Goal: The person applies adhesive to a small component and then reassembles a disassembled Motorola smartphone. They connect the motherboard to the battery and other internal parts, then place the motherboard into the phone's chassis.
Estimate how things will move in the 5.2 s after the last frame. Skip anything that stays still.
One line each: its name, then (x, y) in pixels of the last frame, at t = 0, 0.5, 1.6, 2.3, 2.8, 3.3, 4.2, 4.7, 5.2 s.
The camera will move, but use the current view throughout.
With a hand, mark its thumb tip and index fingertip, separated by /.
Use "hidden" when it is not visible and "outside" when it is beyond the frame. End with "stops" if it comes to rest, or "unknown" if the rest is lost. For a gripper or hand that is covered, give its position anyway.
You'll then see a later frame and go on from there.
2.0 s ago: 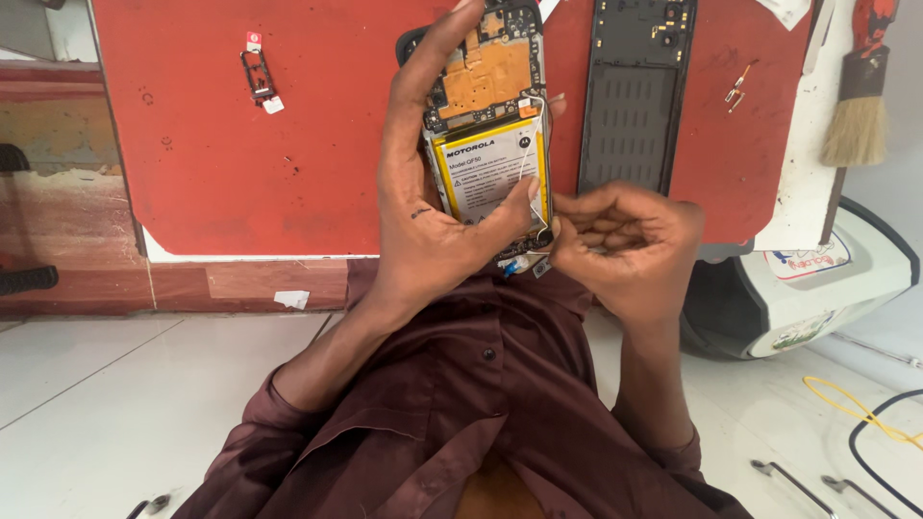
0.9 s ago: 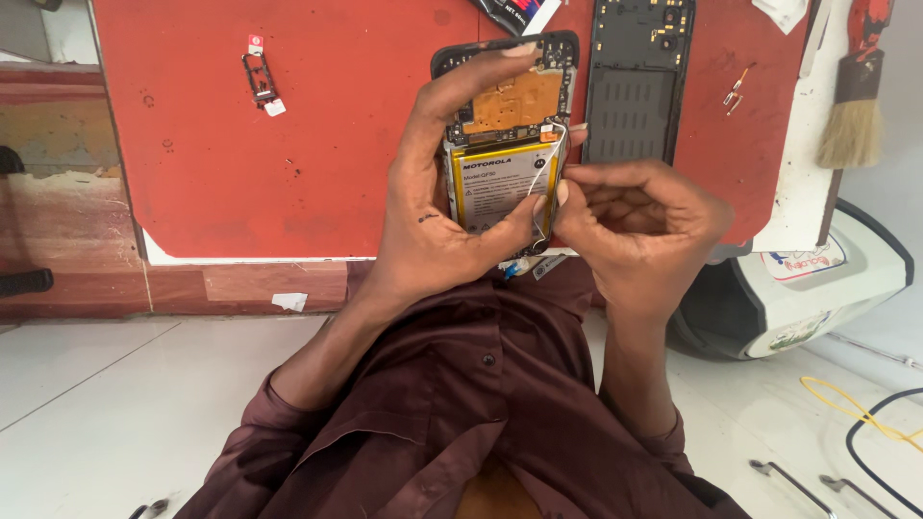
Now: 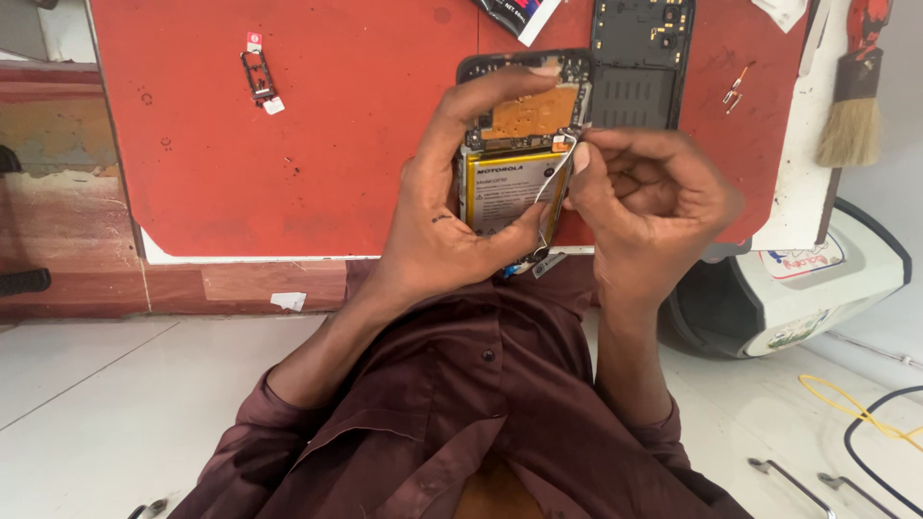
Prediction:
opened Motorola phone with exposed battery and motherboard: (519, 156) (520, 159) (525, 167) (512, 164) (508, 166) (501, 173) (501, 177) stops
left hand: (540, 207)/(525, 97) (539, 212)/(531, 105) (536, 221)/(537, 117) (540, 213)/(513, 81) (541, 176)/(494, 67) (547, 156)/(498, 59) (547, 161)/(508, 90) stops
right hand: (585, 146)/(600, 137) (588, 140)/(600, 128) (588, 148)/(600, 140) (581, 149)/(583, 131) (569, 152)/(578, 131) (566, 158)/(569, 140) (567, 157)/(568, 146) (565, 157)/(567, 149) (566, 186)/(567, 163)

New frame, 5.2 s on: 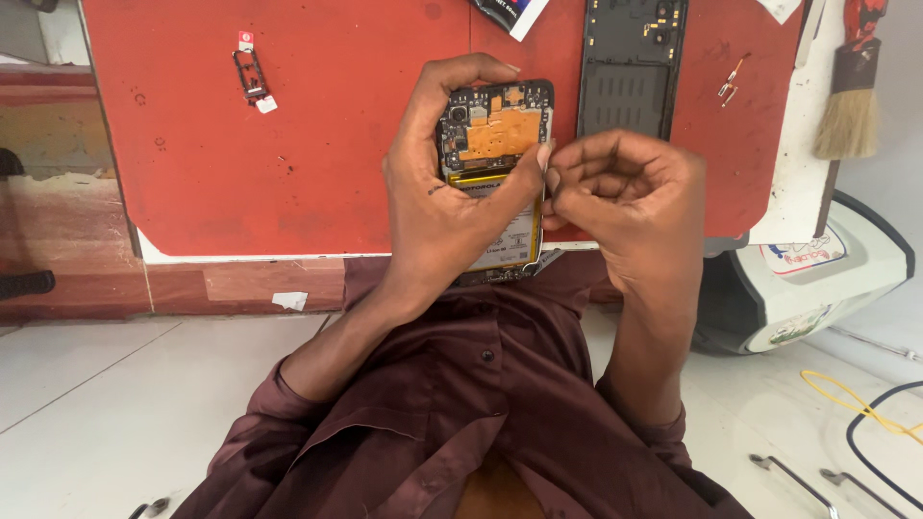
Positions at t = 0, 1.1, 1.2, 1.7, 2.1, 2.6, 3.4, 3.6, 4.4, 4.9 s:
opened Motorola phone with exposed battery and motherboard: (495, 177) (482, 145) (479, 142) (469, 129) (459, 124) (434, 116) (432, 119) (432, 119) (446, 126) (455, 127)
left hand: (539, 149)/(503, 87) (530, 102)/(475, 40) (527, 94)/(472, 38) (506, 75)/(441, 18) (489, 60)/(421, 9) (450, 51)/(365, 10) (460, 57)/(367, 20) (458, 60)/(364, 22) (481, 68)/(400, 24) (498, 77)/(420, 11)
right hand: (561, 182)/(562, 158) (553, 218)/(556, 201) (554, 219)/(558, 204) (553, 223)/(554, 196) (557, 214)/(553, 187) (557, 195)/(544, 165) (548, 190)/(536, 166) (549, 191)/(536, 165) (549, 202)/(543, 179) (543, 208)/(544, 195)

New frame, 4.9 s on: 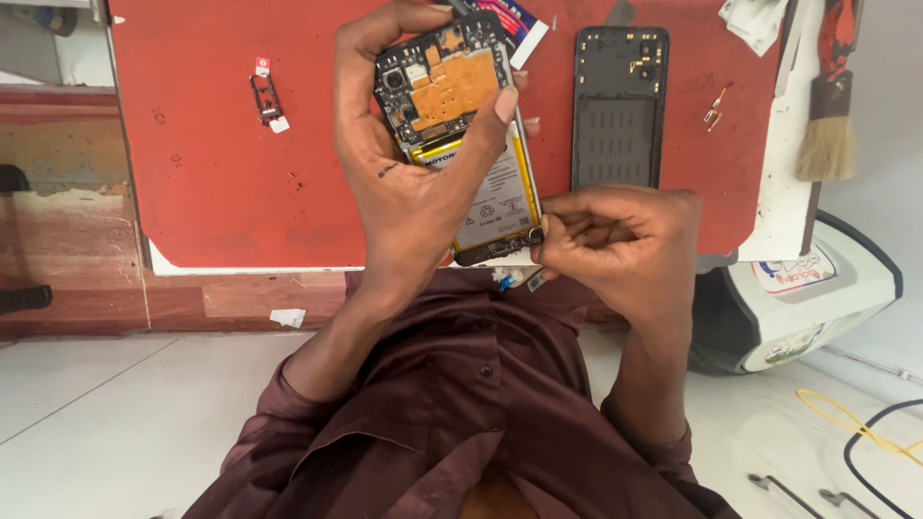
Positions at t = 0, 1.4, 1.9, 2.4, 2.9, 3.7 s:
opened Motorola phone with exposed battery and motherboard: (464, 141) (526, 178) (548, 186) (548, 195) (553, 195) (555, 191)
left hand: (507, 96)/(438, 36) (547, 127)/(518, 16) (567, 153)/(514, 40) (539, 188)/(503, 62) (547, 190)/(491, 51) (554, 142)/(503, 20)
right hand: (546, 219)/(547, 207) (551, 219)/(542, 209) (601, 173)/(569, 187) (597, 169)/(574, 171) (581, 172)/(576, 169) (608, 171)/(583, 173)

